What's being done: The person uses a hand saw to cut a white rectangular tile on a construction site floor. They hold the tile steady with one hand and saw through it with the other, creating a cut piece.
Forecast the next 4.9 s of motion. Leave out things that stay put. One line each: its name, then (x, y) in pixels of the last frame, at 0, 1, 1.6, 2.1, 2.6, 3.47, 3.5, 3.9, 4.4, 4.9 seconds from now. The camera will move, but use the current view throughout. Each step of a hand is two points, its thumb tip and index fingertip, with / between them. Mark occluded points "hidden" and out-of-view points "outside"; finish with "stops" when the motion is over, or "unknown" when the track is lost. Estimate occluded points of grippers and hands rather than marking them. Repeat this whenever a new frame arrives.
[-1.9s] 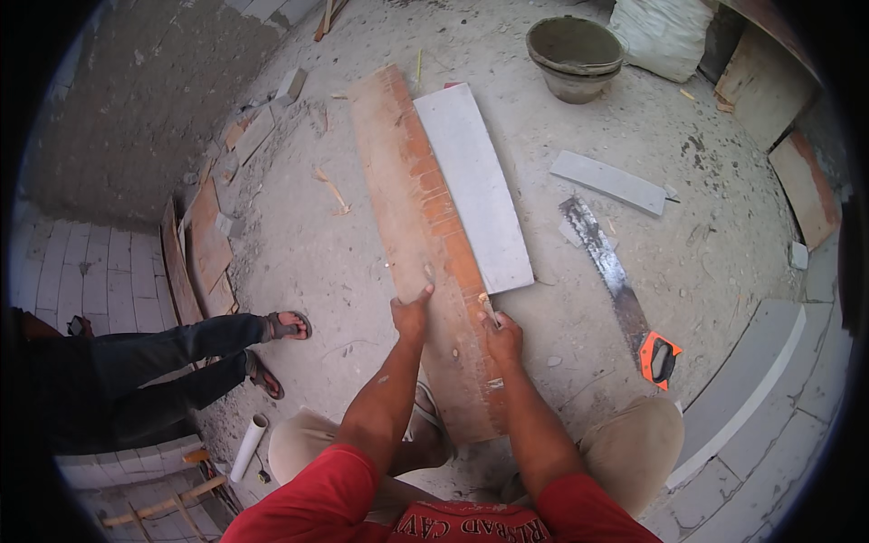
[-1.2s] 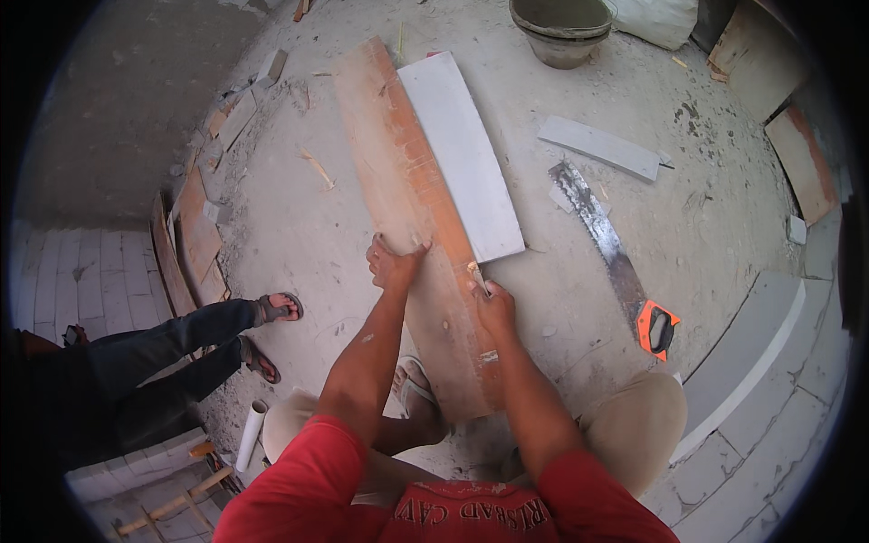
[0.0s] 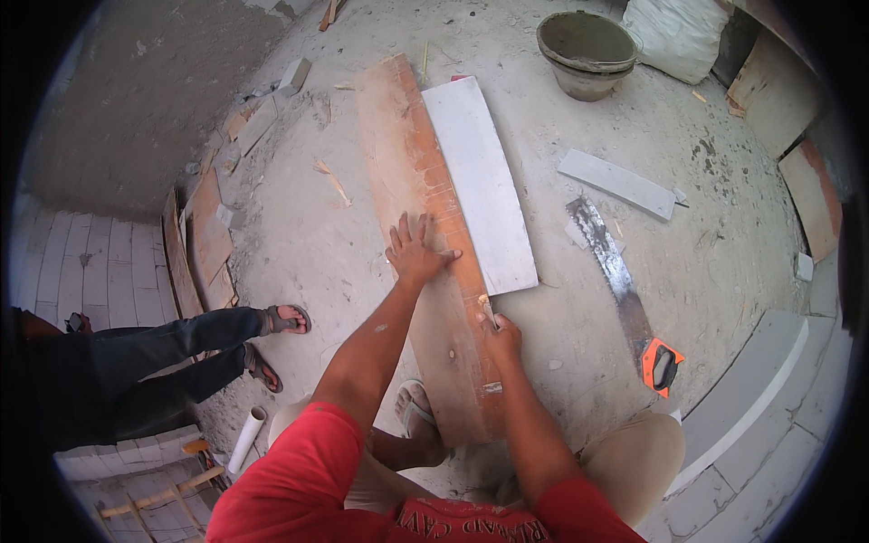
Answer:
long brown wooden plank: (429, 242) (421, 205) (428, 213) (432, 226) (431, 224) (439, 237) (440, 236) (442, 235) (433, 244) (435, 244)
small metal nail: (490, 316) (445, 107) (430, 97) (503, 318) (502, 331) (503, 333) (504, 333) (504, 333) (493, 338) (501, 335)
left hand: (459, 257)/(423, 212) (471, 252)/(451, 202) (470, 249)/(451, 200) (467, 251)/(451, 201) (462, 240)/(413, 202) (435, 231)/(394, 224) (435, 232)/(394, 225) (440, 231)/(390, 225) (433, 231)/(382, 224) (437, 231)/(382, 225)
right hand: (478, 314)/(493, 319) (447, 110)/(452, 109) (436, 100)/(440, 102) (515, 321)/(516, 325) (487, 329)/(500, 336) (491, 328)/(502, 342) (491, 328)/(501, 343) (492, 328)/(500, 336) (480, 331)/(489, 338) (486, 328)/(496, 334)

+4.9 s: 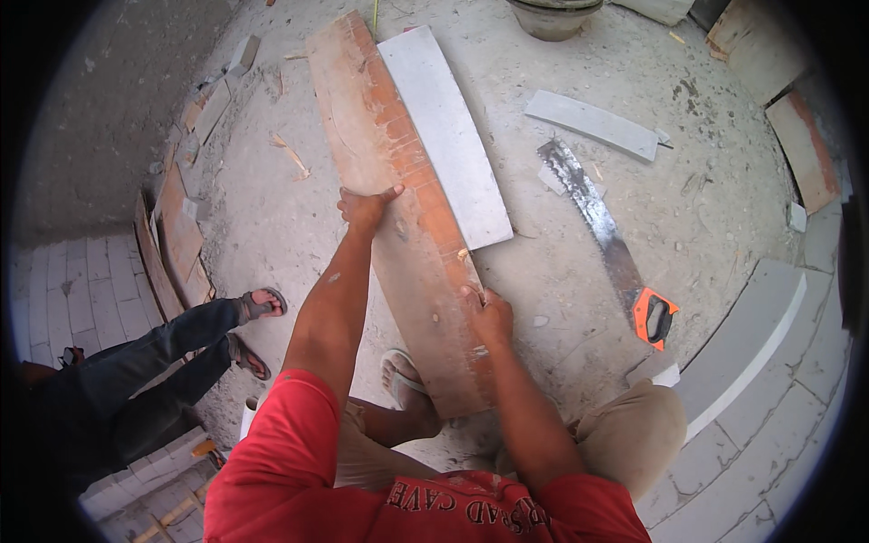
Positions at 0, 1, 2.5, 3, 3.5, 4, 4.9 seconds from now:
long brown wooden plank: (401, 204) (342, 163) (338, 155) (320, 167) (243, 239) (161, 253) (181, 225)
small metal nail: (481, 295) (483, 296) (408, 100) (529, 291) (453, 271) (389, 255) (537, 238)
left hand: (401, 190)/(344, 191) (435, 213)/(410, 147) (440, 212)/(416, 150) (443, 208)/(415, 144) (392, 283)/(385, 299) (306, 245)/(281, 254) (433, 230)/(441, 244)
right hand: (463, 288)/(475, 294) (468, 291)/(480, 298) (417, 102)/(421, 106) (532, 306)/(536, 305) (452, 317)/(472, 322) (367, 277)/(383, 264) (546, 236)/(564, 227)

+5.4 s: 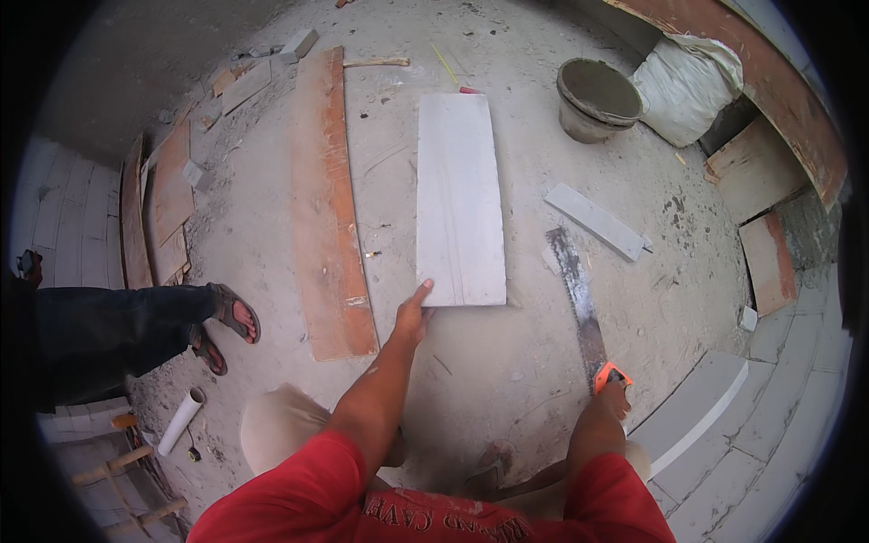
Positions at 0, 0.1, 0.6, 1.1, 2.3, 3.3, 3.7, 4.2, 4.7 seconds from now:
large white rectangular block: (460, 198) (459, 198) (378, 198) (403, 142) (455, 94) (443, 32) (444, 13) stops
hand saw with orange handle: (587, 319) (588, 324) (542, 292) (553, 293) (612, 308) hidden hidden hidden hidden
left hand: (429, 281)/(428, 286) (422, 280)/(423, 286) (303, 233)/(281, 238) (476, 66)/outside (420, 54)/outside outside outside outside (452, 39)/outside
right hand: (628, 379)/(624, 401) (630, 379)/(618, 399) (546, 342)/(555, 355) (528, 325)/(541, 326) (535, 366)/(562, 351) (642, 313)/(675, 173) unknown

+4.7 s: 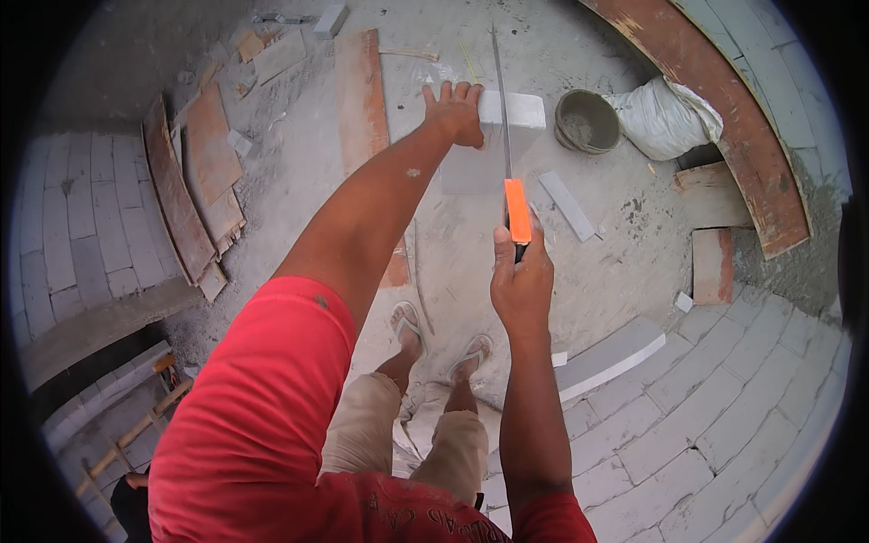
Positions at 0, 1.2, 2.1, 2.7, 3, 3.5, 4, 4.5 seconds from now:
hand saw with orange handle: (508, 160) (503, 154) (501, 129) (504, 136) (502, 228) (507, 193) (504, 167) (503, 157)
left hand: (485, 139)/(477, 85) (485, 131)/(484, 87) (488, 128)/(487, 83) (491, 130)/(495, 87) (490, 133)/(491, 90) (488, 126)/(490, 83) (493, 132)/(494, 92) (491, 134)/(494, 95)
right hand: (501, 229)/(528, 206) (503, 216)/(517, 210) (498, 169)/(514, 169) (499, 202)/(520, 192) (498, 309)/(514, 291) (504, 265)/(522, 248) (500, 226)/(518, 213) (501, 200)/(518, 196)

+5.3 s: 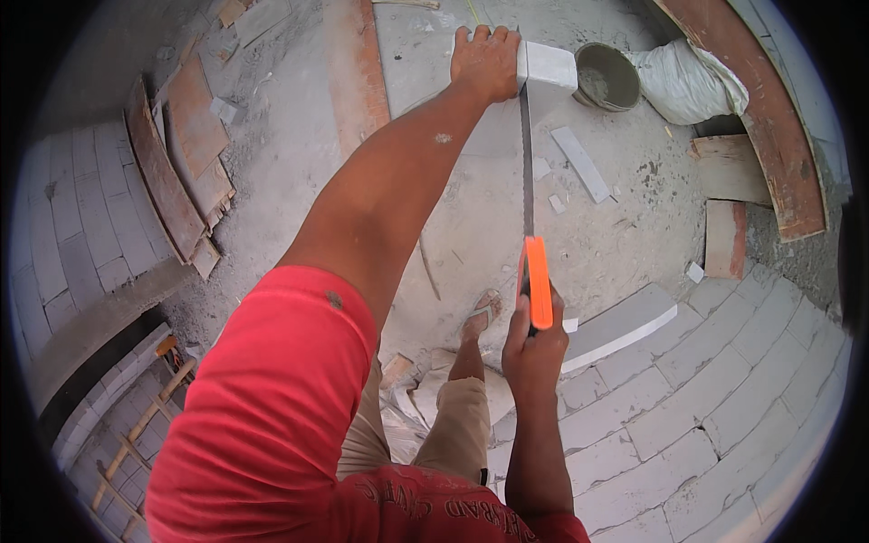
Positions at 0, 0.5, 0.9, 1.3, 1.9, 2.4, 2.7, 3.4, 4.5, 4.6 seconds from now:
hand saw with orange handle: (528, 210) (526, 246) (524, 114) (530, 237) (528, 145) (530, 125) (525, 231) (528, 114) (521, 256) (522, 250)
left hand: (505, 83)/(508, 37) (503, 78)/(510, 37) (516, 79)/(497, 34) (548, 90)/(531, 35) (545, 99)/(538, 46) (539, 80)/(537, 31) (534, 89)/(529, 39) (541, 84)/(533, 37) (535, 87)/(531, 46) (536, 88)/(532, 47)
right hand: (521, 301)/(544, 274) (514, 354)/(530, 328) (522, 168)/(541, 158) (518, 332)/(541, 301) (526, 213)/(542, 202) (527, 181)/(544, 172) (515, 316)/(536, 290) (535, 158)/(546, 158) (509, 315)/(529, 293) (508, 322)/(528, 298)

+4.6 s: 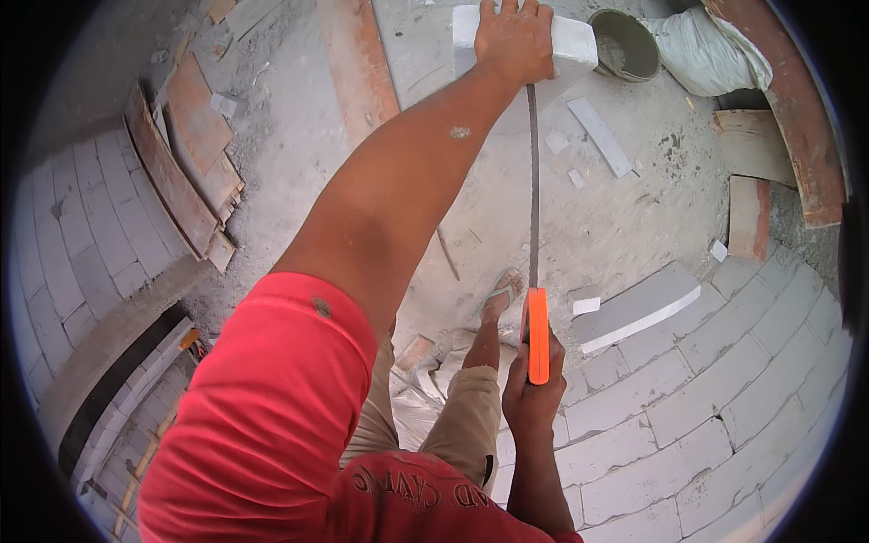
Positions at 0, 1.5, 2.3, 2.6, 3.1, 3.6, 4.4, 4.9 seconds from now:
large white rectangular block: (519, 84) (512, 117) (519, 126) (511, 127) (498, 115) (497, 112) (504, 124) (504, 126)
hand saw with orange handle: (535, 244) (522, 241) (531, 185) (524, 206) (512, 272) (514, 244) (512, 258) (510, 269)
left hand: (544, 62)/(536, 17) (555, 95)/(540, 33) (552, 113)/(545, 49) (555, 116)/(551, 52) (542, 94)/(529, 27) (545, 91)/(537, 24) (547, 111)/(540, 42) (549, 110)/(541, 41)
right hand: (521, 323)/(543, 297) (520, 290)/(533, 274) (518, 238)/(532, 228) (518, 253)/(531, 245) (505, 308)/(518, 290) (508, 288)/(521, 272) (508, 299)/(517, 287) (508, 309)/(517, 296)

